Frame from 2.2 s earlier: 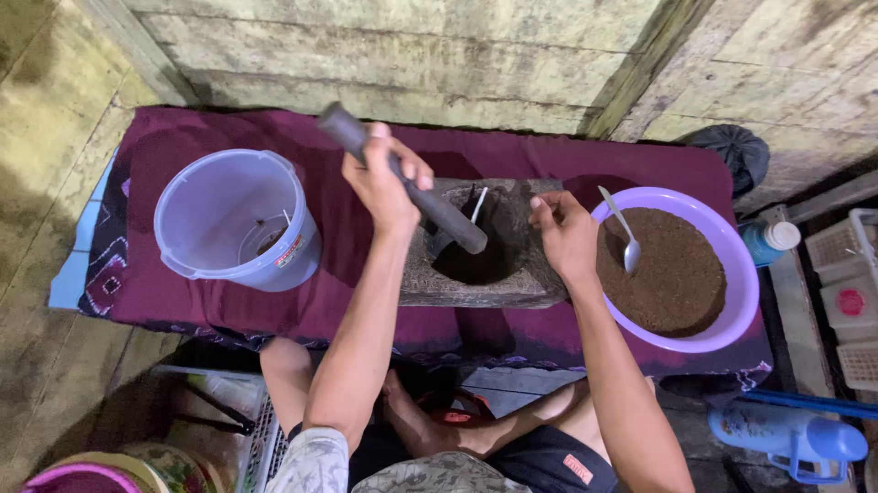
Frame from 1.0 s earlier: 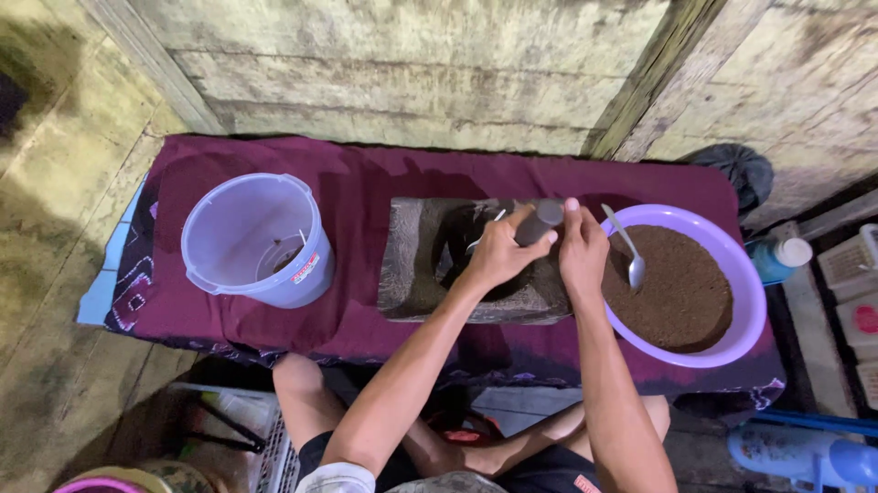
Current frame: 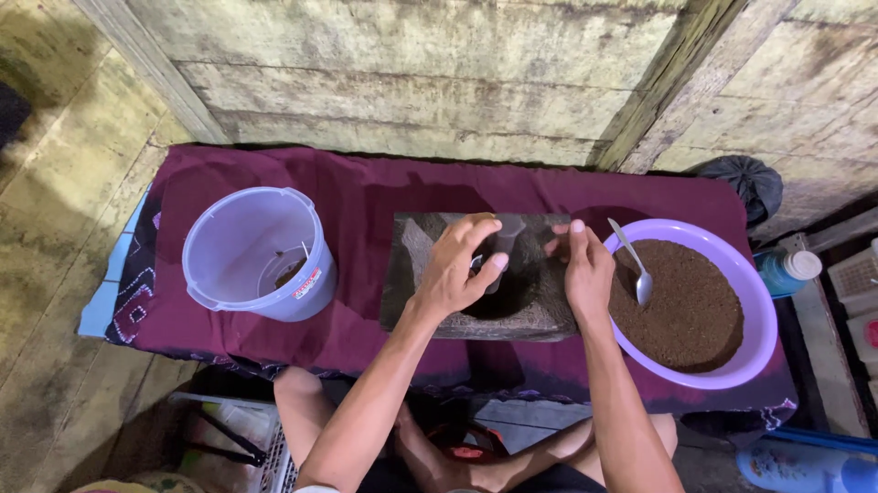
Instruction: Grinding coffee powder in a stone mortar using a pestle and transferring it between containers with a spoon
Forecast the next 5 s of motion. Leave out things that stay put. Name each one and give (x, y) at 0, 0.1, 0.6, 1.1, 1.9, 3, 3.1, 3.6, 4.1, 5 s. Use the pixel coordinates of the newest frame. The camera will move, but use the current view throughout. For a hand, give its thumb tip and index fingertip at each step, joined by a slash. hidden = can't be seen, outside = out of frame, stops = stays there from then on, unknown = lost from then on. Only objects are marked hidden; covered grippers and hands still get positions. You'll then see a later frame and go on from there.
dark stone pestle: (501, 249) (500, 249) (508, 245) (515, 263) (530, 281) (533, 299) (535, 301) (530, 299) (525, 298) (496, 305)
small white plastic spoon: (477, 262) (477, 262) (477, 262) (477, 262) (498, 229) hidden hidden (433, 212) (458, 189) (460, 190)
left hand: (505, 257)/(500, 222) (496, 256)/(504, 223) (492, 260)/(506, 221) (504, 246)/(505, 207) (516, 250)/(517, 232) (476, 269)/(477, 259) (472, 265)/(474, 249) (456, 196)/(449, 199) (471, 202)/(475, 187) (474, 200)/(472, 193)
right hand: (578, 222)/(552, 231) (579, 226)/(553, 220) (529, 215)/(516, 205) (572, 251)/(521, 240) (521, 267)/(526, 286) (522, 272)/(527, 291) (526, 274)/(531, 296) (517, 270)/(523, 294) (513, 275)/(521, 304) (484, 297)/(498, 314)

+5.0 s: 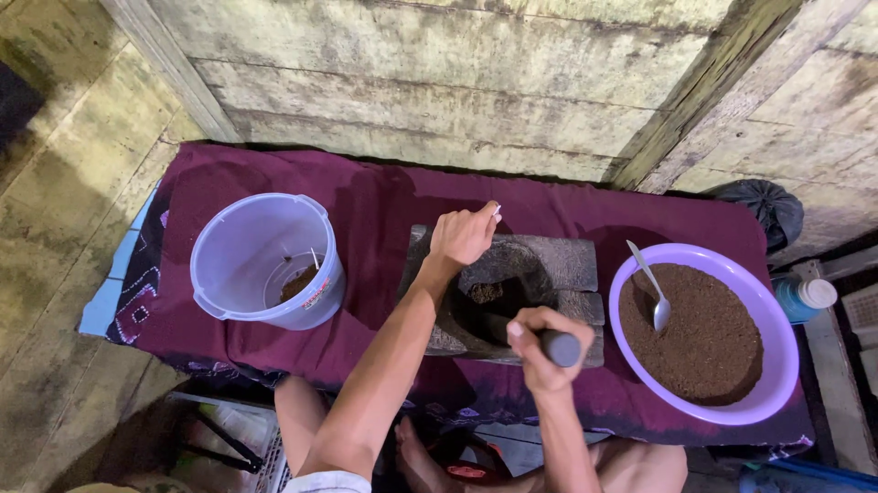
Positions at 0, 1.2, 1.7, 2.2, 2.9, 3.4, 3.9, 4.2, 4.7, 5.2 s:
dark stone pestle: (525, 337) (539, 364) (516, 345) (529, 358) (532, 359) (545, 349) (539, 340) (547, 333) (560, 325) (540, 335)
small white plastic spoon: (495, 216) (496, 224) (497, 227) (494, 227) (497, 232) (497, 235) (499, 240) stops
left hand: (495, 217)/(493, 209) (493, 231)/(494, 224) (492, 235)/(495, 227) (493, 232)/(489, 226) (493, 238)/(488, 236) (495, 239)/(489, 241) (498, 241)/(486, 248) stops
right hand: (512, 327)/(525, 345) (539, 369)/(544, 386) (511, 352)/(520, 366) (588, 358)/(615, 386) (522, 356)/(529, 376) (548, 341)/(549, 375) (545, 338)/(553, 364) (560, 328)/(560, 350) (576, 309)/(579, 338) (540, 323)/(547, 349)

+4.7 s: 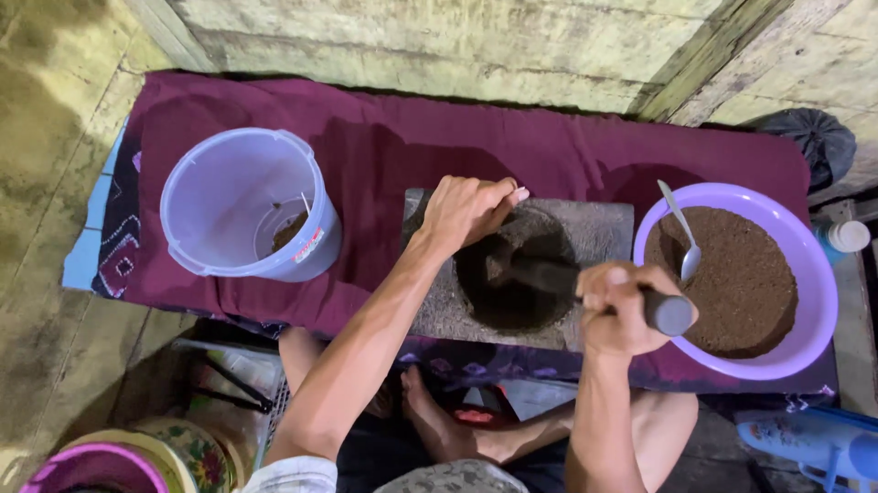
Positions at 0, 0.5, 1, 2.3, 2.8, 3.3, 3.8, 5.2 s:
dark stone pestle: (587, 289) (564, 301) (573, 338) (559, 327) (573, 330) (560, 313) (575, 316) (576, 275)
small white plastic spoon: (519, 193) (516, 194) (516, 197) (516, 188) (516, 191) (515, 182) (517, 186) (513, 170)
left hand: (519, 194)/(501, 200) (518, 195)/(502, 203) (522, 197)/(504, 199) (519, 189)/(500, 203) (517, 199)/(503, 198) (520, 189)/(503, 193) (522, 189)/(505, 195) (521, 176)/(510, 172)
right hand: (609, 271)/(609, 304) (565, 287)/(572, 317) (586, 343)/(578, 364) (561, 323)/(561, 341) (558, 310)/(568, 323) (535, 295)/(538, 317) (575, 306)/(573, 328) (567, 253)/(572, 281)

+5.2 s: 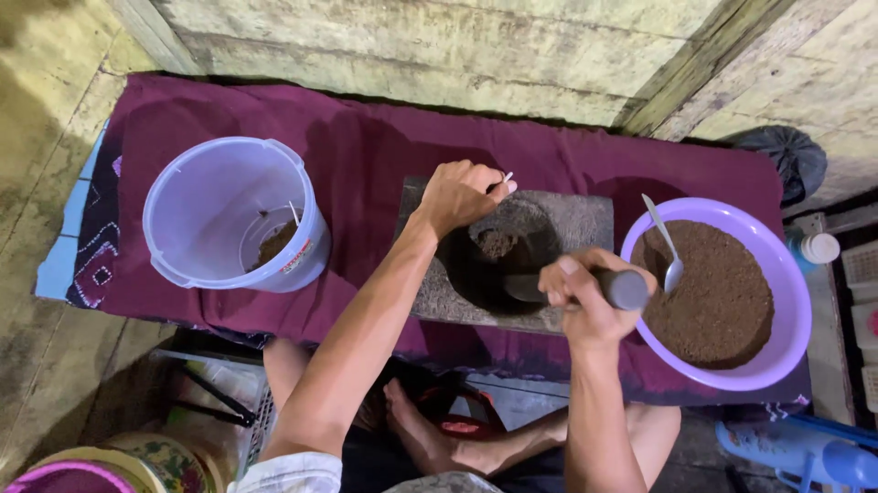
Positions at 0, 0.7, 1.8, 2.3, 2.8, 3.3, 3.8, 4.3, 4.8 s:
dark stone pestle: (568, 288) (590, 277) (573, 225) (566, 230) (556, 244) (556, 296) (559, 321) (553, 325) (545, 317)
left hand: (513, 187)/(502, 183) (515, 188)/(499, 200) (510, 180)/(492, 199) (512, 184)/(491, 196) (512, 187)/(499, 193) stops
right hand: (559, 266)/(564, 294) (610, 248)/(601, 281) (587, 178)/(587, 212) (585, 179)/(586, 209) (559, 190)/(563, 219) (552, 254)/(558, 292) (552, 287)/(555, 318) (561, 303)/(563, 327) (544, 296)/(548, 318)

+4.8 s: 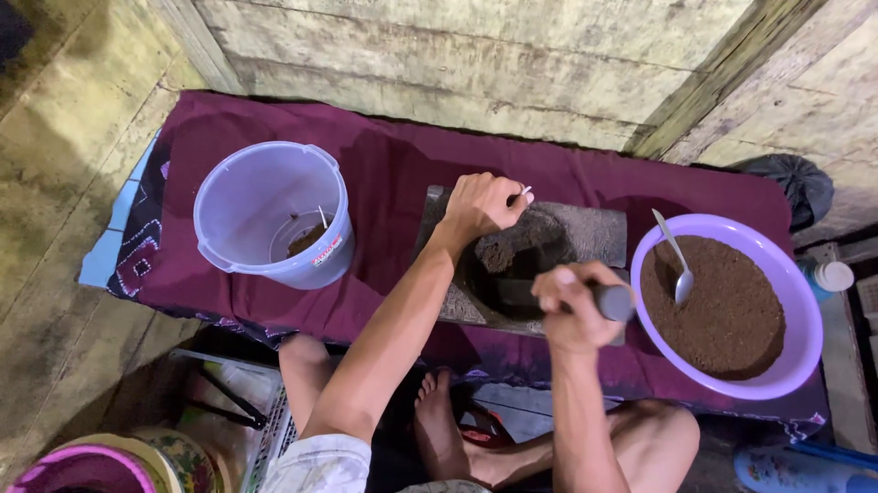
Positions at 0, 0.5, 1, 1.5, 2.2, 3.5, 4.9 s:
dark stone pestle: (557, 297) (559, 299) (577, 307) (547, 292) (556, 284) (583, 286) (592, 285)
small white plastic spoon: (523, 193) (521, 193) (521, 193) (521, 196) (520, 199) (521, 199) (527, 174)
left hand: (528, 199)/(515, 201) (528, 198)/(513, 205) (526, 198)/(510, 209) (525, 197)/(509, 211) (524, 201)/(513, 209) (523, 204)/(518, 197) (530, 175)/(534, 177)
right hand: (556, 277)/(560, 299) (550, 284)/(556, 299) (600, 305)/(600, 316) (557, 294)/(562, 308) (577, 282)/(578, 301) (579, 263)/(584, 285) (600, 264)/(596, 289)

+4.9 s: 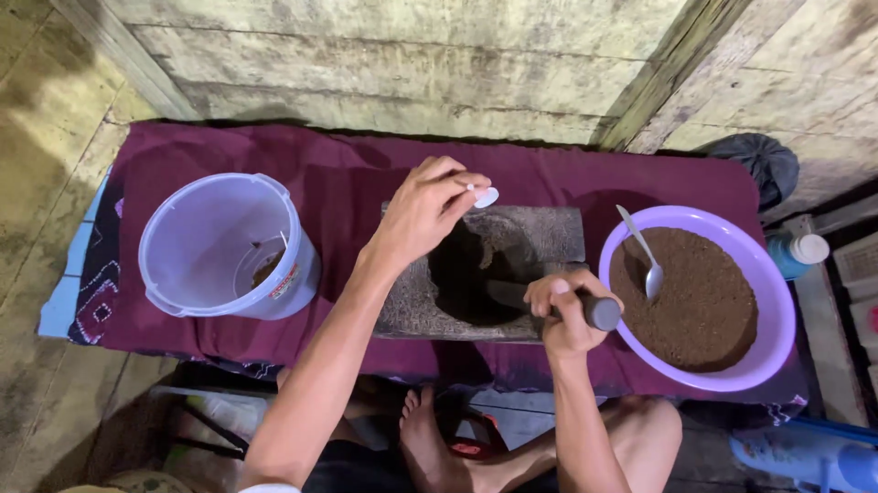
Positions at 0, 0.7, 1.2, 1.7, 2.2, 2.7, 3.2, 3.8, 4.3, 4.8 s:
dark stone pestle: (547, 301) (550, 303) (553, 304) (556, 304) (556, 304) (556, 303) (568, 305) (591, 281) stops
small white plastic spoon: (475, 190) (482, 249) (489, 257) (495, 263) (487, 262) (478, 261) (469, 260) (430, 260) (414, 274) (422, 279)
left hand: (478, 191)/(482, 191) (474, 263)/(477, 267) (469, 259)/(471, 253) (479, 270)/(480, 265) (474, 269)/(476, 270) (482, 273)/(480, 276) (463, 261)/(467, 262) (429, 265)/(434, 253) (398, 277)/(414, 277) (409, 282)/(423, 282)
right hand: (554, 279)/(552, 304) (564, 284)/(559, 307) (564, 281)/(559, 305) (563, 281)/(558, 304) (553, 285)/(550, 297) (554, 285)/(550, 297) (598, 282)/(602, 301) (694, 257)/(685, 276) (692, 257)/(681, 275) (690, 256)/(677, 273)

